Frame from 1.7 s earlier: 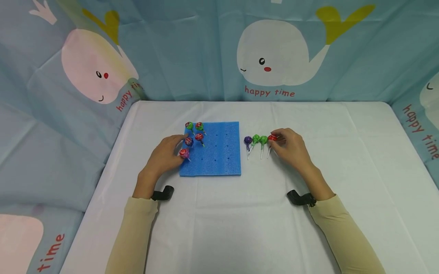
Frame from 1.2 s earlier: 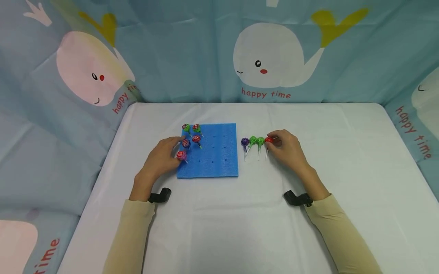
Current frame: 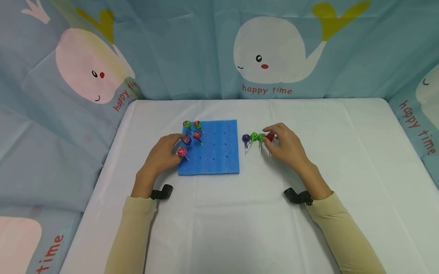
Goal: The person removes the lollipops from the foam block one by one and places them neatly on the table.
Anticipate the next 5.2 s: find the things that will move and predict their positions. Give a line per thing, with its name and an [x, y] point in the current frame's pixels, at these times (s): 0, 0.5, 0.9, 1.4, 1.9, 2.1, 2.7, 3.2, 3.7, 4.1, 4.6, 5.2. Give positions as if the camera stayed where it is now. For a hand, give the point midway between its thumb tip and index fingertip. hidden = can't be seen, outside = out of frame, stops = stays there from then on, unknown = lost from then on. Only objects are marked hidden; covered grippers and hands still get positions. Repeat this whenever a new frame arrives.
right hand: [260, 135] [246, 136] [236, 140] [223, 142] [213, 143] [209, 143] [197, 140] [191, 137] stops

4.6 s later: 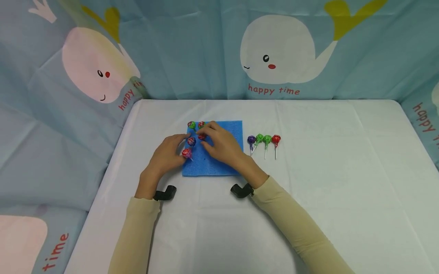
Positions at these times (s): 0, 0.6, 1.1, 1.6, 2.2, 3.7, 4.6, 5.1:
dark red lollipop with yellow stick: [202, 137] [202, 137] [202, 135] [205, 134] [221, 134] [266, 137] [278, 135] [286, 134]
right hand: [194, 139] [195, 138] [195, 136] [197, 135] [214, 136] [260, 139] [273, 136] [281, 134]

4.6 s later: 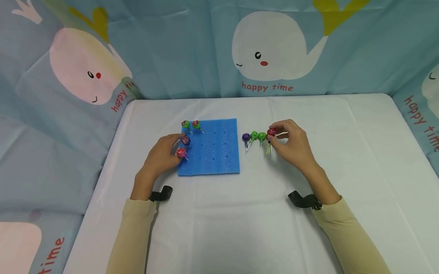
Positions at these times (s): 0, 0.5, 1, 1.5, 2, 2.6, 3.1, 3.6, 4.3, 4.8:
dark red lollipop with yellow stick: [272, 132] [279, 131] [281, 132] [282, 133] [279, 135] stops
right hand: [267, 133] [275, 131] [277, 134] [277, 134] [276, 134] [276, 131] [257, 133] [229, 142] [182, 154] [174, 155]

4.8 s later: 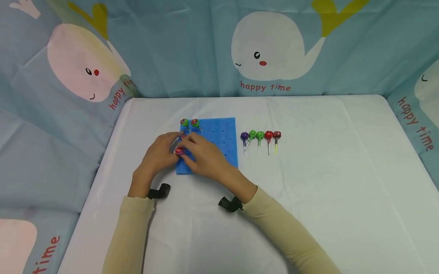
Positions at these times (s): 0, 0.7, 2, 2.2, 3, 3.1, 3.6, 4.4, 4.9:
pink lollipop: [179, 151] [179, 151] [180, 153] [181, 152] [188, 149] [188, 149] [198, 148] [232, 144] [250, 139]
right hand: [174, 153] [170, 153] [173, 155] [173, 154] [180, 151] [180, 152] [190, 151] [224, 147] [244, 140]

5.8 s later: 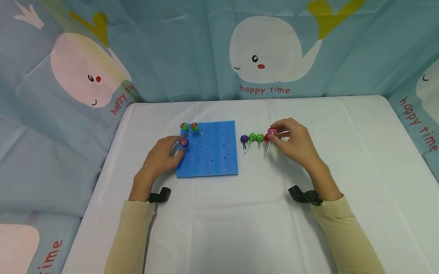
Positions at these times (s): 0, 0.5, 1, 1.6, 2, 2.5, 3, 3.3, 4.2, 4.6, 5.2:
pink lollipop: [272, 132] [282, 131] [286, 131] [286, 134] stops
right hand: [268, 132] [277, 131] [281, 131] [282, 133] [282, 134] [281, 135] [281, 133] [280, 131] [244, 135] [230, 136] [204, 139]

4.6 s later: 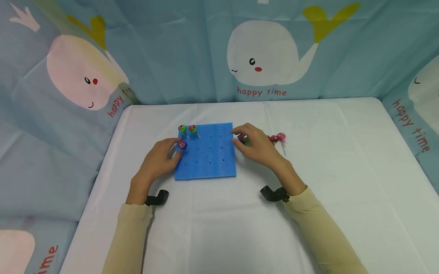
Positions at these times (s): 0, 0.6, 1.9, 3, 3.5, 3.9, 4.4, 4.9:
blue-purple lollipop with red label: [182, 145] [182, 145] [181, 145] [182, 145] [183, 142] [187, 139] [200, 139] [227, 135]
right hand: [228, 138] [203, 141] [172, 148] [174, 147] [175, 143] [179, 140] [194, 141] [222, 136]

